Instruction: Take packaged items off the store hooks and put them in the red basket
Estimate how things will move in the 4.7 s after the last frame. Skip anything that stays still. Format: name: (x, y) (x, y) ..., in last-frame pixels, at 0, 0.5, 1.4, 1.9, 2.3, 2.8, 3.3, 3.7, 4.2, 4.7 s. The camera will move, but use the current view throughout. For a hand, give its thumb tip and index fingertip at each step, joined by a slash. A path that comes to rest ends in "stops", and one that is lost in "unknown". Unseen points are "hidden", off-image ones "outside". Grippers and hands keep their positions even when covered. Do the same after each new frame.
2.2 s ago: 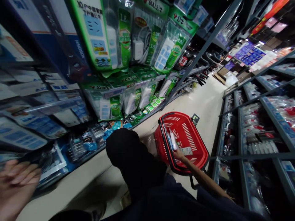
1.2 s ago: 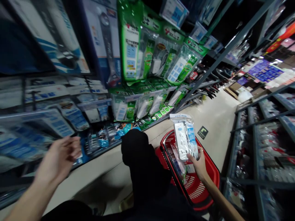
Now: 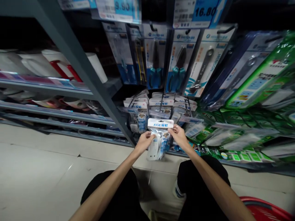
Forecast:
white AIGE power strip pack with USB ports: (159, 139) (161, 137) (161, 140) (161, 143) (161, 142) (161, 143) (163, 144) (182, 128) (182, 125) (182, 119)
left hand: (156, 135)/(155, 135) (158, 136)/(157, 137) (157, 133)/(156, 138) (158, 133)/(157, 138) (158, 133)/(156, 138) (158, 133)/(156, 139) (160, 134)/(158, 139) (173, 124)/(173, 129) (177, 114)/(177, 119) (175, 111)/(175, 113)
right hand: (168, 129)/(169, 127) (169, 136)/(168, 134) (169, 131)/(169, 130) (170, 131)/(170, 130) (170, 131)/(169, 130) (169, 131)/(169, 130) (169, 131)/(170, 130) (189, 125)/(190, 123) (192, 121)/(195, 117) (191, 112)/(193, 114)

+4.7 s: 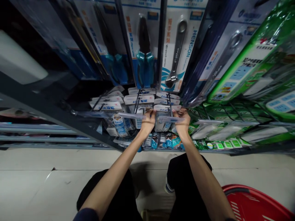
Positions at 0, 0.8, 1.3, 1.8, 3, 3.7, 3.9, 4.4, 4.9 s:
green Bull power strip pack: hidden hidden outside outside (156, 156) (178, 170) (180, 172) (176, 147) (183, 154)
left hand: (156, 110)/(157, 112) (161, 126)/(161, 133) (179, 147)/(176, 144) (182, 150)/(178, 148) (144, 170)/(165, 159) (171, 164)/(175, 163) (176, 170)/(177, 164) (171, 145)/(169, 145) (178, 142)/(175, 136)
right hand: (173, 109)/(177, 111) (180, 127)/(178, 128) outside outside (172, 200)/(167, 182) (193, 169)/(193, 168) (201, 156)/(200, 151) (188, 147)/(187, 144) (197, 140)/(195, 137)

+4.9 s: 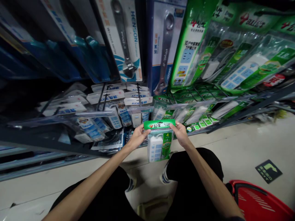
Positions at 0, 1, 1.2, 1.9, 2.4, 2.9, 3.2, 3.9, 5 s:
green Bull power strip pack: (160, 140) (192, 133) (200, 127) (208, 117) (205, 114) (202, 111) (199, 112) stops
left hand: (153, 130)/(151, 125) (195, 126)/(191, 127) (203, 120)/(201, 122) (218, 109)/(212, 114) (216, 108)/(210, 113) (214, 105)/(208, 107) (209, 105)/(205, 107) (217, 114)/(211, 114) unknown
right hand: (170, 124)/(169, 123) (211, 120)/(210, 120) (220, 116)/(220, 116) (233, 107)/(230, 107) (230, 105)/(228, 105) (225, 101)/(226, 101) (220, 101)/(222, 101) (235, 105)/(232, 104) outside

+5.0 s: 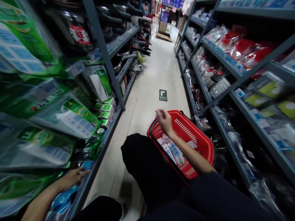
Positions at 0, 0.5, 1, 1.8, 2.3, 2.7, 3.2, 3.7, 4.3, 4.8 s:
white AIGE power strip pack with blue sockets: (173, 150) (176, 141) (179, 133) (97, 162) (54, 214) outside outside outside outside outside

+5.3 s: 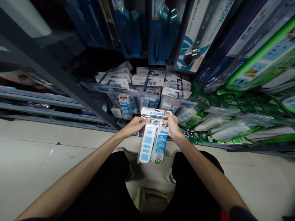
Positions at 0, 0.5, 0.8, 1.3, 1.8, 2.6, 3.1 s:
white AIGE power strip pack with blue sockets: (154, 136) (154, 136) (154, 136) (152, 117) (151, 103) (146, 94) (146, 95)
left hand: (153, 120)/(148, 128) (153, 121)/(149, 129) (153, 120)/(148, 129) (144, 110)/(145, 108) (138, 100)/(138, 101) (137, 101)/(136, 92) (139, 105)/(138, 94)
right hand: (164, 112)/(164, 113) (164, 113)/(164, 114) (164, 112)/(164, 114) (161, 106)/(161, 108) (158, 97)/(158, 99) (157, 87)/(156, 91) (157, 89)/(158, 90)

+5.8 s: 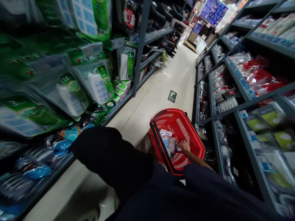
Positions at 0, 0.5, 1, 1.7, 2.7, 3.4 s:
adjustable wrench in blue and white pack: hidden (188, 145) (28, 151) outside hidden hidden

